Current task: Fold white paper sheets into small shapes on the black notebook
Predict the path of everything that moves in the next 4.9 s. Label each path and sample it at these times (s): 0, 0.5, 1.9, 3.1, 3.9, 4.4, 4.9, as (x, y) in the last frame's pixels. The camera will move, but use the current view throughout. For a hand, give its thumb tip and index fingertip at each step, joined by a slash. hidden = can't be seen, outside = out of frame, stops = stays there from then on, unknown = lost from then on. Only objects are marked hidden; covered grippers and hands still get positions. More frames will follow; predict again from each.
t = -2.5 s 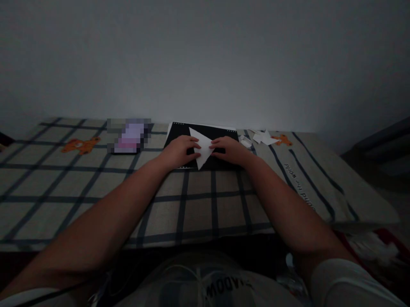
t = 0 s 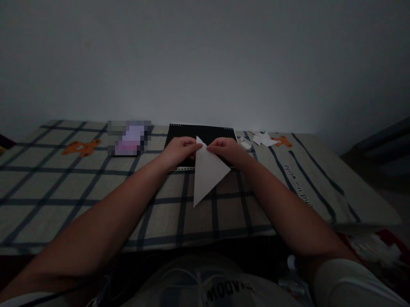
white triangular paper sheet: (207, 171) (202, 177) (207, 151) (200, 126) (199, 135) (202, 135) (198, 137)
left hand: (204, 145)/(200, 149) (204, 151)/(198, 155) (199, 134)/(193, 139) (207, 144)/(201, 147) (204, 145)/(197, 152) (205, 146)/(199, 151) (203, 145)/(196, 150)
right hand: (206, 148)/(209, 151) (206, 151)/(206, 153) (215, 135)/(214, 137) (205, 143)/(206, 145) (204, 146)/(204, 147) (206, 147)/(206, 148) (208, 143)/(205, 142)

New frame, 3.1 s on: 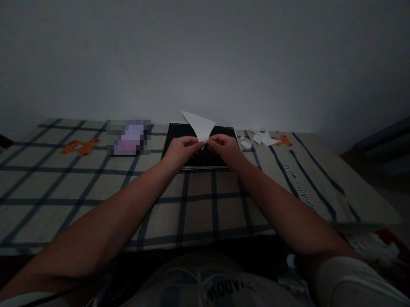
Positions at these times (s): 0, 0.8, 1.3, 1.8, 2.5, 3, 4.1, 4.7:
white triangular paper sheet: (201, 125) (199, 134) (202, 134) (198, 136) (198, 139) (198, 149) (200, 159) (201, 159)
left hand: (207, 144)/(201, 146) (205, 144)/(197, 151) (205, 146)/(199, 150) (203, 144)/(196, 149) (204, 150)/(207, 132) (205, 145)/(203, 147) (204, 152)/(202, 154) (204, 153)/(203, 155)
right hand: (205, 142)/(206, 144) (204, 145)/(204, 146) (206, 146)/(206, 148) (208, 142)/(205, 142) (207, 145)/(205, 147) (206, 146)/(206, 148) (206, 154)/(207, 154) (207, 155)/(207, 155)

